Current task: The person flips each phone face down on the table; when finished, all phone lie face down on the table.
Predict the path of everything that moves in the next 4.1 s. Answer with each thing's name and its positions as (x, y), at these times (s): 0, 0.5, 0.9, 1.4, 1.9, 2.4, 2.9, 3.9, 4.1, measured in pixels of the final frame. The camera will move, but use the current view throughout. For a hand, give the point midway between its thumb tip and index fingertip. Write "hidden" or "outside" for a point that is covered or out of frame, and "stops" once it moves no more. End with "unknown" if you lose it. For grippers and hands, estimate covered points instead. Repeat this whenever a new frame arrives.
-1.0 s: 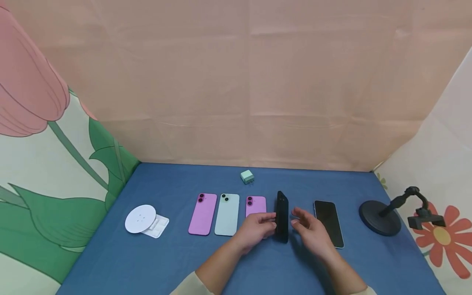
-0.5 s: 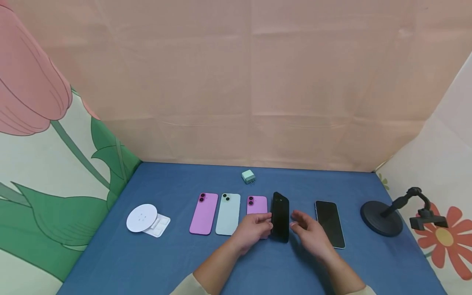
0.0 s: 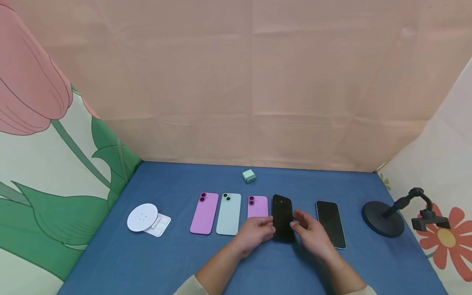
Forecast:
left hand: (272, 224) (277, 226) (274, 226) (271, 224) (273, 222) (283, 221) (293, 223) (311, 227) (313, 227)
right hand: (290, 216) (295, 215) (295, 216) (294, 217) (295, 217) (303, 219) (315, 219) (336, 220) (336, 220)

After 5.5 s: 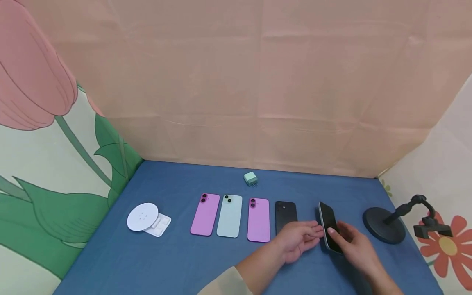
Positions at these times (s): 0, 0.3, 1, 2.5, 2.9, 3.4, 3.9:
pale blue phone: (330, 228) (326, 225) (325, 225) (325, 227) (324, 228) (316, 227) (313, 226)
left hand: (315, 227) (314, 224) (315, 223) (309, 228) (308, 228) (301, 226) (299, 225)
right hand: (331, 224) (325, 223) (322, 224) (334, 224) (332, 227) (323, 229) (321, 229)

